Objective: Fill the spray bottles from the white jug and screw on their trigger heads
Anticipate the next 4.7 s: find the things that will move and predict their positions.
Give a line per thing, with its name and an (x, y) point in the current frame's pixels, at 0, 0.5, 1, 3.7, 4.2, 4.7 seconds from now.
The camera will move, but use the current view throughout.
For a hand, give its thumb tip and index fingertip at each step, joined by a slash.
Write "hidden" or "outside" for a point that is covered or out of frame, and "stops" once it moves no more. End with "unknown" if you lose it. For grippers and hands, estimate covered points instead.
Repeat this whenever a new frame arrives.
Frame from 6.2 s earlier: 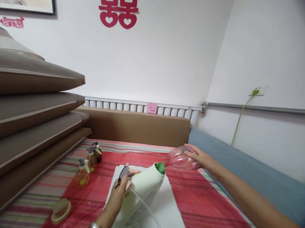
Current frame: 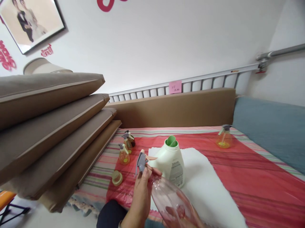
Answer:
clear pink spray bottle: hidden hidden (163, 194) (169, 200) (169, 203) (171, 201)
gray and peach trigger head: (142, 162) (140, 156) (136, 152) (138, 159) (140, 161) (140, 162)
left hand: (147, 166)/(154, 172) (145, 162)/(148, 160) (142, 161)/(139, 156) (143, 169)/(143, 160) (146, 173)/(146, 165) (147, 173)/(146, 167)

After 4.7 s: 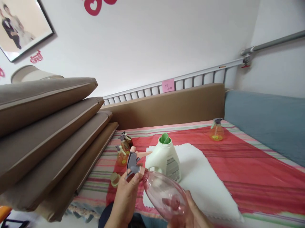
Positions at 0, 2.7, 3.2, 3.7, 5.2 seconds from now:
clear pink spray bottle: (166, 196) (165, 204) (164, 204) hidden (165, 202)
gray and peach trigger head: (133, 162) (133, 168) stops
left hand: (140, 171)/(140, 166) (139, 178)/(140, 175) (140, 179)/(142, 175) (140, 175)/(141, 169) (142, 175)/(143, 168)
right hand: (184, 189)/(165, 204) (183, 214)/(168, 187) (180, 203)/(162, 197) unknown

